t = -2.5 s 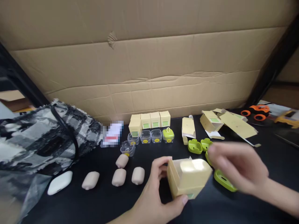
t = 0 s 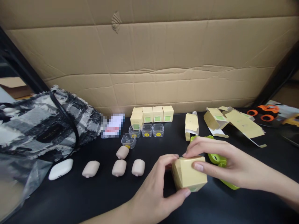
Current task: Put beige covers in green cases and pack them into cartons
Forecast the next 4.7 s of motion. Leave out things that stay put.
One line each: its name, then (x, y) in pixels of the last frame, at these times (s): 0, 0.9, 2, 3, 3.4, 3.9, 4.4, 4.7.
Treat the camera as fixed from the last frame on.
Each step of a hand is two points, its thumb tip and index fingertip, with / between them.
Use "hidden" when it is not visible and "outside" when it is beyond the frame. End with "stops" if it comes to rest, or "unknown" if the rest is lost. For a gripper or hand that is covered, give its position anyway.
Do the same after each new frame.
yellow carton with green label: (190, 174) (188, 175) (146, 119) stops
green case shell: (199, 143) (199, 143) (199, 143) (199, 143) (194, 149) (189, 176) (186, 175) (183, 169)
pale yellow loop strap: hidden hidden hidden hidden hidden hidden (228, 154) (230, 138)
left hand: (185, 193)/(177, 160) (184, 192)/(181, 165) (174, 194)/(182, 189) (177, 194)/(188, 197) (179, 189)/(186, 181) (178, 189)/(183, 170) (179, 186)/(180, 170) (183, 182)/(175, 157)
right hand: (194, 166)/(184, 161) (186, 165)/(185, 161) (146, 118)/(145, 113) (202, 124)/(188, 117) (198, 153)/(198, 159) (200, 166)/(189, 170) (224, 152)/(224, 153) (223, 135)/(220, 133)

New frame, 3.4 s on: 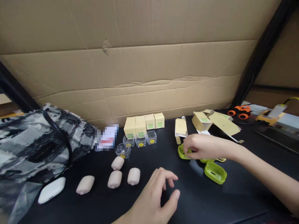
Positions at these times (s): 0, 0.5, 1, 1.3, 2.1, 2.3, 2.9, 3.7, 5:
green case shell: (184, 152) (180, 177) (178, 176) (174, 171) (175, 173) (174, 174) (174, 169) (173, 169) (178, 201)
pale yellow loop strap: hidden hidden (214, 153) (213, 138) (177, 171) (176, 170) (173, 168) hidden hidden
left hand: (172, 192)/(178, 183) (172, 192)/(175, 173) (173, 189)/(173, 173) (175, 183)/(167, 161) (180, 186)/(169, 165) (180, 187)/(170, 168) (176, 177)/(165, 168) (176, 176)/(162, 170) (186, 196)/(177, 184)
right hand: (188, 156)/(189, 161) (189, 167)/(180, 172) (211, 152)/(212, 153) (207, 136)/(205, 135) (180, 173)/(178, 177) (178, 173)/(178, 181) (179, 182)/(171, 165) (175, 175)/(171, 172) (141, 176)/(127, 173)

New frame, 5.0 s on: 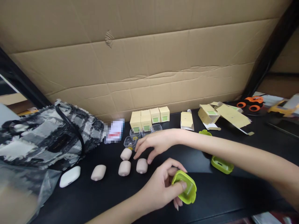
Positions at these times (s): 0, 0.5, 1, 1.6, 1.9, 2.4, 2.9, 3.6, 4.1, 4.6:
green case shell: (185, 187) (168, 169) (170, 157) (169, 157) (171, 160) (175, 170) (174, 165) (215, 140) (158, 124) (155, 128)
pale yellow loop strap: hidden hidden hidden hidden hidden hidden hidden (231, 137) (162, 119) (156, 124)
beige cover: (142, 166) (162, 136) (175, 162) (174, 160) (176, 163) (180, 173) (178, 168) (211, 145) hidden hidden
left hand: (193, 183)/(184, 172) (178, 163)/(174, 155) (167, 159)/(175, 150) (169, 160)/(176, 152) (170, 161)/(173, 160) (174, 171)/(177, 164) (173, 165)/(177, 162) (181, 168)/(181, 158) (191, 182)/(189, 176) (192, 180)/(188, 178)
right hand: (149, 165)/(136, 162) (163, 145)/(157, 133) (178, 169)/(169, 160) (177, 167)/(168, 160) (173, 172)/(172, 164) (176, 177)/(173, 173) (174, 180)/(168, 167) (218, 152)/(214, 130) (159, 130)/(154, 119) (159, 135)/(153, 125)

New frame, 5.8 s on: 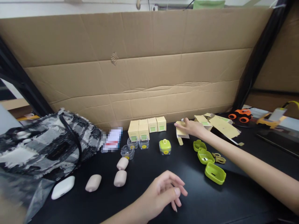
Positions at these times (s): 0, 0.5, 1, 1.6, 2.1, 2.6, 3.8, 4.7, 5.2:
green case shell: (165, 145) (165, 145) (165, 145) (165, 145) (165, 145) hidden (168, 146) (173, 169) hidden
pale yellow loop strap: (165, 141) hidden hidden hidden hidden hidden (174, 140) hidden hidden
clear case base with yellow sticker: (165, 151) (165, 151) hidden hidden hidden hidden (170, 156) hidden hidden
yellow carton with green label: (182, 129) (178, 145) (160, 156) (159, 154) (161, 157) (163, 157) (177, 170) (178, 174) (177, 167)
left hand: (186, 190)/(183, 187) (168, 176)/(164, 155) (158, 157)/(161, 155) (156, 155)/(163, 156) (161, 159)/(165, 160) (167, 166)/(166, 161) (176, 188)/(165, 165) (176, 189)/(166, 161) (178, 189)/(174, 163)
right hand: (180, 127)/(181, 123) (174, 142)/(174, 126) (179, 211)/(168, 170) (176, 186)/(164, 182) (178, 178)/(173, 183) (178, 177)/(175, 177) (172, 141)/(171, 142) (174, 167)/(183, 178) (191, 172)/(174, 150)

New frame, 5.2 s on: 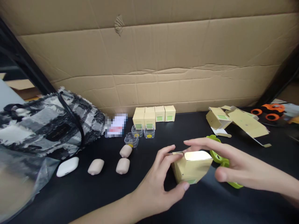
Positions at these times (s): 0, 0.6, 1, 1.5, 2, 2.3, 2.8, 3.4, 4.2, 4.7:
yellow carton with green label: (192, 167) (188, 167) (187, 167) (184, 159) (162, 121) stops
green case shell: (235, 182) (235, 182) (235, 182) (235, 182) (235, 182) (235, 182) (235, 182) (182, 169) (179, 162) (180, 159)
pale yellow loop strap: hidden hidden hidden hidden hidden hidden hidden hidden (234, 140) (184, 159)
left hand: (186, 187)/(184, 158) (181, 182)/(176, 153) (181, 182)/(181, 155) (178, 177)/(167, 147) (176, 180)/(177, 161) (176, 182)/(181, 171) (177, 182)/(184, 181) (181, 162)/(183, 158) (172, 156)/(183, 160) (176, 157)/(185, 159)
right hand: (209, 174)/(187, 144) (185, 152)/(178, 154) (182, 151)/(177, 153) (190, 162)/(187, 152) (162, 122)/(159, 116) (159, 121)/(157, 115) (214, 153)/(199, 144) (198, 177)/(185, 158) (234, 141)/(228, 135) (189, 162)/(188, 165)

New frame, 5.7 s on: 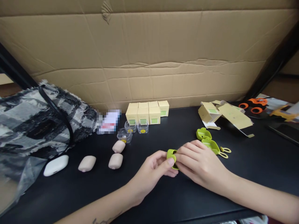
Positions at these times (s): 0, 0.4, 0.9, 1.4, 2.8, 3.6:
green case shell: (173, 159) (177, 154) (176, 159) (183, 162) (175, 166) (165, 156)
pale yellow loop strap: (176, 151) (177, 151) (174, 159) (179, 163) hidden hidden
beige cover: (115, 161) (115, 161) (115, 161) (115, 161) (119, 154) (173, 154)
left hand: (176, 158)/(178, 161) (171, 151)/(177, 156) (172, 164)/(171, 170) (172, 164)/(165, 171) (175, 164)/(175, 165) (159, 147)/(174, 162)
right hand: (177, 159)/(176, 164) (178, 162)/(175, 141) (179, 171)/(173, 159) (185, 176)/(188, 165) (124, 161)/(118, 154) (176, 162)/(168, 150)

